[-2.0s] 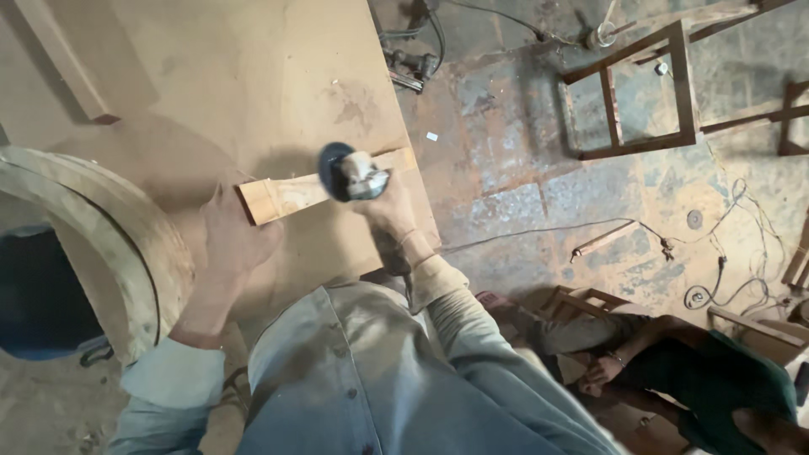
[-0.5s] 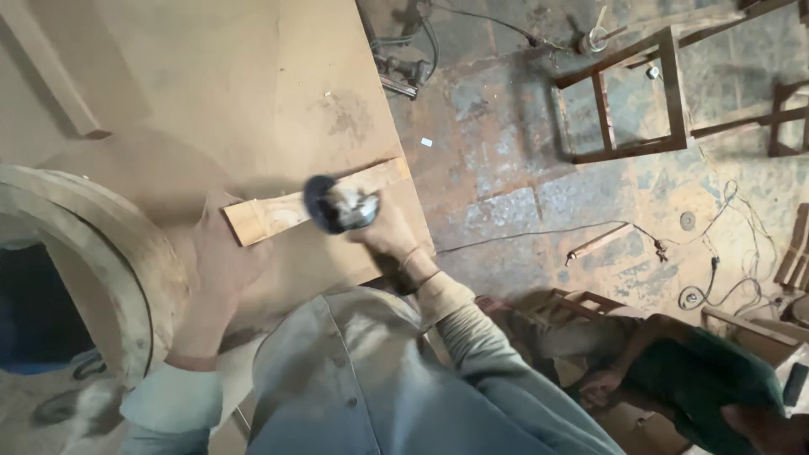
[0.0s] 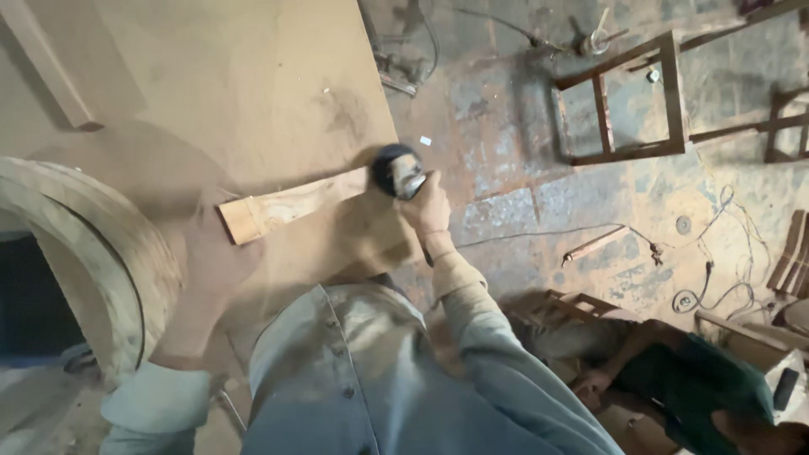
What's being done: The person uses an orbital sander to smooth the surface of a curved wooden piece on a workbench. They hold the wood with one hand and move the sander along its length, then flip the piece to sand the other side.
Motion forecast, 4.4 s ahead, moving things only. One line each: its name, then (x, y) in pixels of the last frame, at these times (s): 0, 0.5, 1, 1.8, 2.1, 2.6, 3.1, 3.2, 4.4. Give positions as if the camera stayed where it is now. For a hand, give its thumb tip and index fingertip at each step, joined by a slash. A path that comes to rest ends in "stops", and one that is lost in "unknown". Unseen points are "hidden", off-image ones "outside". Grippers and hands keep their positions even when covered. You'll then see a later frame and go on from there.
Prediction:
handheld sander with dark disc: (402, 174) (399, 187) (366, 210) (324, 216) (394, 182) (367, 188) (356, 192) (363, 185) (403, 170)
curved wooden piece: (316, 196) (309, 202) (312, 203) (281, 214) (313, 202) (313, 199) (305, 203) (306, 202) (319, 192)
right hand: (400, 195)/(430, 173) (390, 211)/(426, 190) (369, 238)/(391, 210) (332, 247)/(352, 209) (395, 202)/(421, 179) (363, 212)/(397, 178) (360, 213)/(380, 182) (366, 211)/(387, 181) (405, 194)/(429, 165)

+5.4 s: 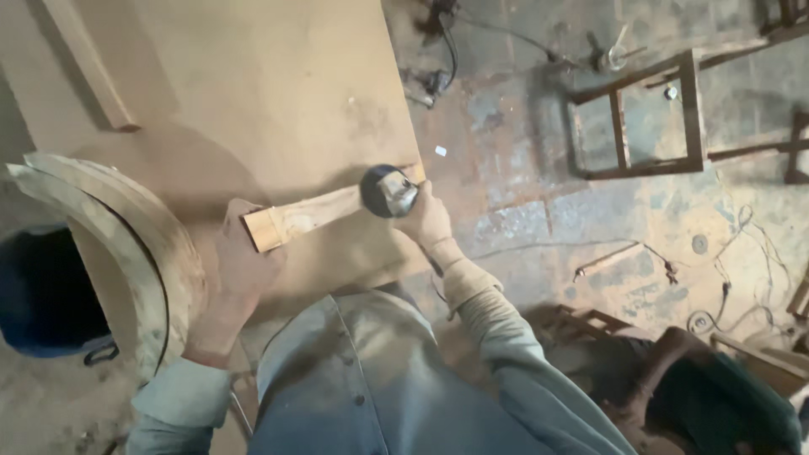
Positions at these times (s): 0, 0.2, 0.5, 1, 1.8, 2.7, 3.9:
handheld sander with dark disc: (392, 192) (411, 179) (440, 171) (389, 199) (534, 229) (563, 260) (411, 188)
curved wooden piece: (331, 206) (336, 205) (347, 201) (338, 205) (331, 245) (317, 243) (327, 227)
left hand: (281, 230)/(262, 213) (276, 230)/(260, 209) (290, 214)/(271, 195) (284, 229)/(265, 208) (253, 298)/(246, 287) (266, 274)/(241, 258) (279, 263)/(268, 242)
right hand: (395, 219)/(417, 191) (416, 200)/(437, 174) (429, 197)/(469, 170) (385, 223)/(412, 184) (509, 241)/(552, 238) (533, 271)/(578, 265) (411, 212)/(436, 188)

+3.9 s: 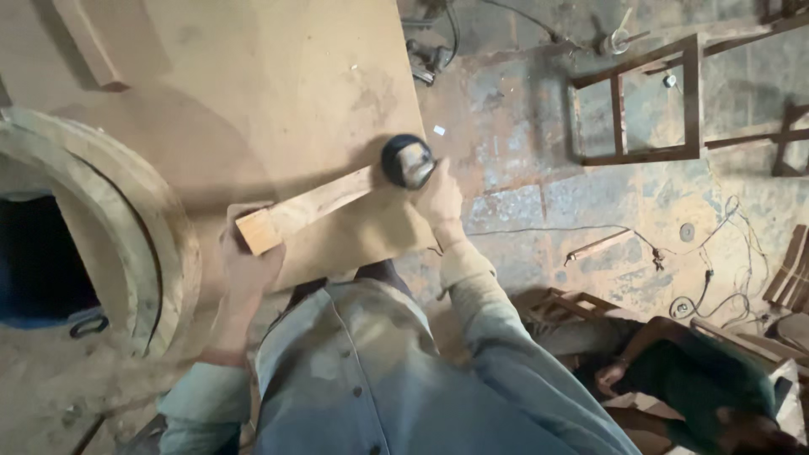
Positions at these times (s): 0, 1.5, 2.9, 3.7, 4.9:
handheld sander with dark disc: (411, 163) (416, 162) (365, 200) (414, 179) (381, 165)
curved wooden piece: (326, 198) (343, 187) (331, 198) (345, 187) (334, 189)
left hand: (276, 234)/(266, 211) (290, 217)/(277, 192) (291, 218)/(275, 194) (289, 205)/(279, 185) (283, 213)/(271, 190)
right hand: (411, 189)/(437, 164) (407, 185)/(440, 167) (369, 230)/(389, 192) (413, 205)/(440, 178) (371, 192)/(400, 164)

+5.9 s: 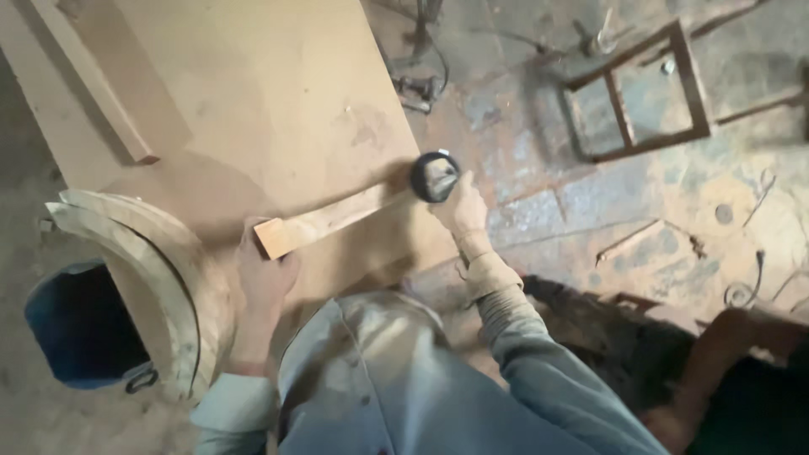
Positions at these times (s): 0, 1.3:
handheld sander with dark disc: (437, 178) (373, 82)
curved wooden piece: (341, 214) (328, 245)
left hand: (288, 243)/(276, 225) (250, 305)/(268, 301)
right hand: (428, 208)/(461, 181) (369, 117)/(401, 61)

